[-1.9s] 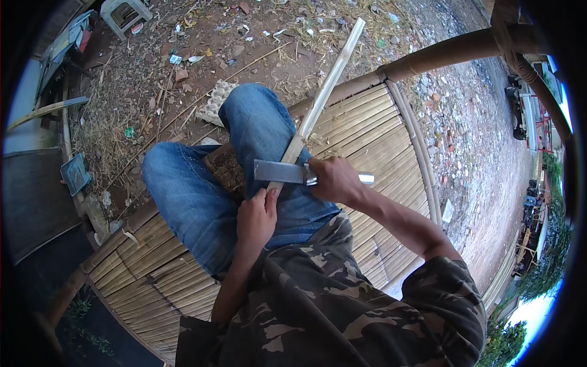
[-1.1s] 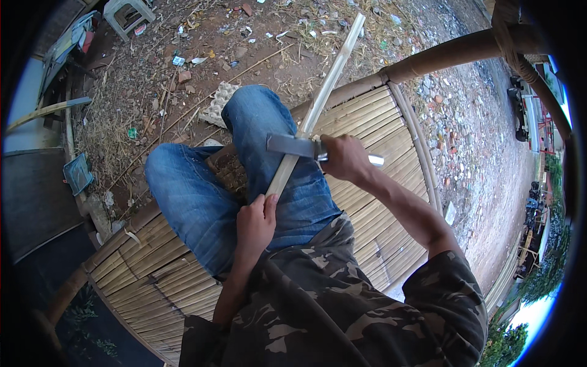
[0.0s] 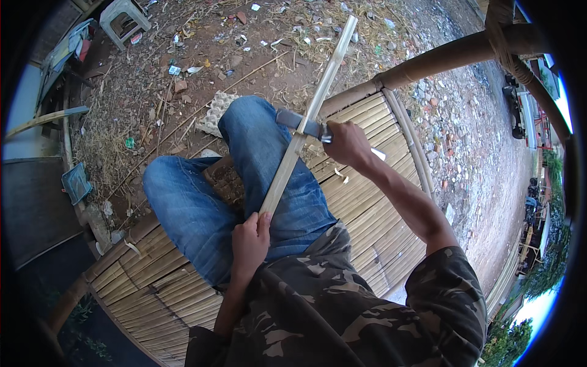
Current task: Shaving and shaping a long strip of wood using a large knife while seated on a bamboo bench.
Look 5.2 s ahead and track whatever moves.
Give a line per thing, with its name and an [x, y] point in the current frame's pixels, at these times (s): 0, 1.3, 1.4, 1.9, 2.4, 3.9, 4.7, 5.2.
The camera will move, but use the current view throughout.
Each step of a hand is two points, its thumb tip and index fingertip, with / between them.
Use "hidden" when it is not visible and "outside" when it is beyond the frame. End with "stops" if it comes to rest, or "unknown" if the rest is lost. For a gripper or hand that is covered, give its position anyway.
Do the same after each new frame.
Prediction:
long bamboo strip: [274, 194] [269, 191] [274, 181] [272, 191] [270, 194] [282, 190] [279, 200] [280, 198]
large knife with metal handle: [320, 131] [306, 166] [298, 195] [330, 125] [304, 184] [340, 137] [319, 167] [312, 170]
left hand: [269, 213]/[264, 229] [271, 197]/[262, 208] [269, 198]/[263, 207] [271, 198]/[268, 212] [268, 201]/[269, 214] [280, 197]/[275, 211] [274, 213]/[268, 224] [274, 216]/[267, 228]
right hand: [330, 148]/[331, 144] [314, 186]/[311, 177] [311, 197]/[308, 185] [338, 141]/[340, 138] [319, 192]/[319, 182] [338, 159]/[340, 155] [333, 170]/[334, 165] [329, 164]/[328, 158]

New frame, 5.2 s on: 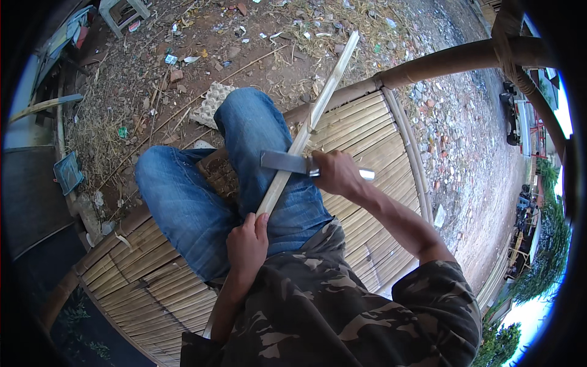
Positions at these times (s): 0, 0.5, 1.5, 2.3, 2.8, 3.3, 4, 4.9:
long bamboo strip: [273, 193] [271, 194] [273, 193] [258, 190] [211, 178] [262, 166] [269, 159] [264, 185]
large knife with metal handle: [306, 165] [321, 124] [310, 136] [319, 125] [317, 157] [299, 157] [289, 171] [318, 125]
left hand: [267, 212]/[260, 223] [266, 212]/[260, 225] [264, 217]/[259, 230] [240, 227]/[239, 241] [191, 230]/[190, 246] [260, 171]/[254, 186] [263, 177]/[256, 190] [262, 187]/[255, 203]
right hand: [323, 159]/[323, 153] [326, 142]/[327, 138] [335, 122]/[333, 118] [329, 132]/[329, 130] [316, 169]/[321, 158] [311, 168]/[307, 159] [308, 160]/[306, 151] [322, 134]/[321, 131]

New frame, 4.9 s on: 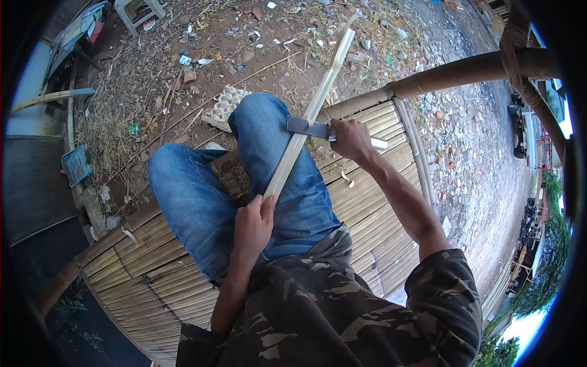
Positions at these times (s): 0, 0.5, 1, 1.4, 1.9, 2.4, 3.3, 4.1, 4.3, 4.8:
long bamboo strip: [274, 189] [271, 195] [267, 193] [265, 202] [268, 201] [275, 191] [272, 198] [273, 196] [269, 205] [271, 200]
large knife with metal handle: [327, 132] [309, 178] [311, 145] [297, 183] [335, 131] [299, 199] [310, 177] [336, 123] [304, 175] [348, 105]
left hand: [272, 191]/[264, 206] [268, 207]/[266, 224] [262, 214]/[261, 231] [265, 211]/[260, 227] [261, 223]/[252, 234] [261, 231]/[252, 240] [270, 211]/[259, 222] [269, 214]/[259, 224] [266, 218]/[256, 228] [263, 223]/[253, 234]
right hand: [331, 142]/[330, 139] [324, 167]/[321, 158] [320, 161]/[317, 151] [310, 187]/[307, 174] [339, 144]/[340, 139] [323, 159]/[322, 154] [322, 187]/[320, 177] [336, 145]/[335, 141] [327, 153]/[325, 147] [347, 125]/[345, 124]

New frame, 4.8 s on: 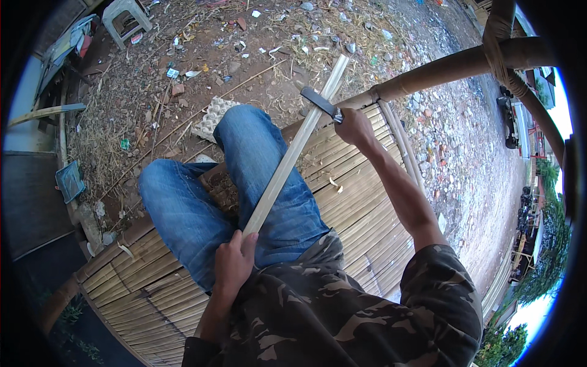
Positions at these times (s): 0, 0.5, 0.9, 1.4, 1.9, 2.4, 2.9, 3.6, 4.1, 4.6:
long bamboo strip: [261, 210] [255, 221] [260, 210] [265, 214] [265, 215] [259, 216] [270, 200] [256, 171] stops
large knife with metal handle: [334, 112] [327, 151] [300, 199] [297, 198] [335, 131] [318, 160] [341, 169] [335, 169] [318, 166] [374, 146]
left hand: [255, 232]/[245, 244] [239, 254]/[230, 261] [264, 217]/[255, 220] [265, 223]/[256, 231] [265, 224]/[257, 235] [254, 228]/[249, 239] [277, 201]/[261, 205] [269, 172]/[246, 178] stops
right hand: [333, 132]/[332, 131] [328, 158]/[328, 157] [312, 206]/[311, 198] [312, 188]/[310, 181] [333, 148]/[333, 144] [315, 166]/[322, 161] [343, 160]/[337, 173] [340, 160]/[330, 172] [322, 155]/[318, 168] [370, 138]/[359, 148]

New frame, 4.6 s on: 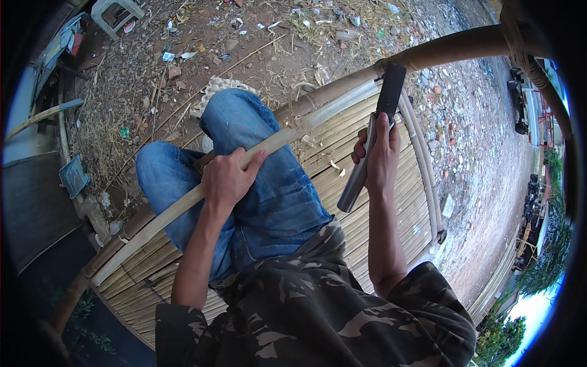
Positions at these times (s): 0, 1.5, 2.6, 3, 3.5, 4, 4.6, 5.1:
large knife with metal handle: [378, 127] [348, 137] [374, 124] [305, 164] [307, 158] [309, 154] [335, 146] [360, 136]
left hand: [267, 154]/[242, 168] [254, 160]/[236, 172] [258, 157]/[235, 170] unknown
right hand: [374, 118]/[362, 129] [348, 131]/[341, 137] [333, 135]/[330, 149] [366, 118]/[353, 129] [313, 145]/[315, 155] [323, 141]/[320, 151] [338, 134]/[333, 145] [358, 129]/[350, 139]

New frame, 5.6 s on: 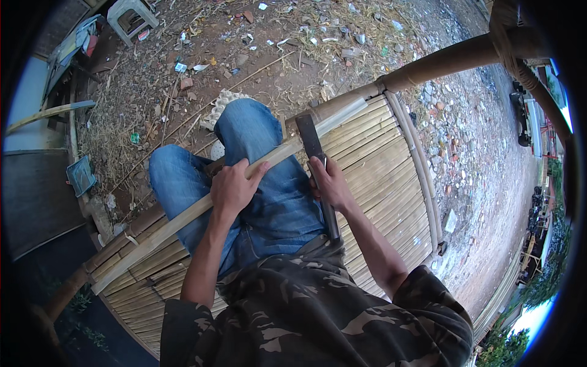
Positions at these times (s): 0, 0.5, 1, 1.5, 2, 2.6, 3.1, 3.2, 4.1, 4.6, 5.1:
long bamboo strip: [252, 169] [251, 168] [253, 168] [242, 179] [160, 242] [223, 191] [218, 188] [219, 189] [233, 181] [233, 179] [238, 166]
large knife with metal handle: [317, 163] [373, 136] [349, 148] [380, 141] [363, 149] [305, 157] [288, 159] [297, 152] [255, 176] [248, 195] [280, 157]
left hand: [268, 160]/[244, 176] [269, 160]/[246, 177] [269, 161]/[246, 177] [226, 169]/[218, 176] outside [166, 250]/[154, 240] [188, 233]/[173, 220] [184, 240]/[168, 227] [198, 228]/[184, 221] [201, 222]/[186, 219] [191, 225]/[181, 231]
right hand: [324, 150]/[324, 159] [351, 135]/[345, 146] [347, 139]/[339, 149] [381, 130]/[372, 138] [365, 139]/[357, 146] [299, 152]/[301, 159] [280, 157]/[291, 163] [288, 149]/[296, 157] [241, 180]/[254, 188] [241, 190]/[255, 195] [280, 153]/[280, 159]

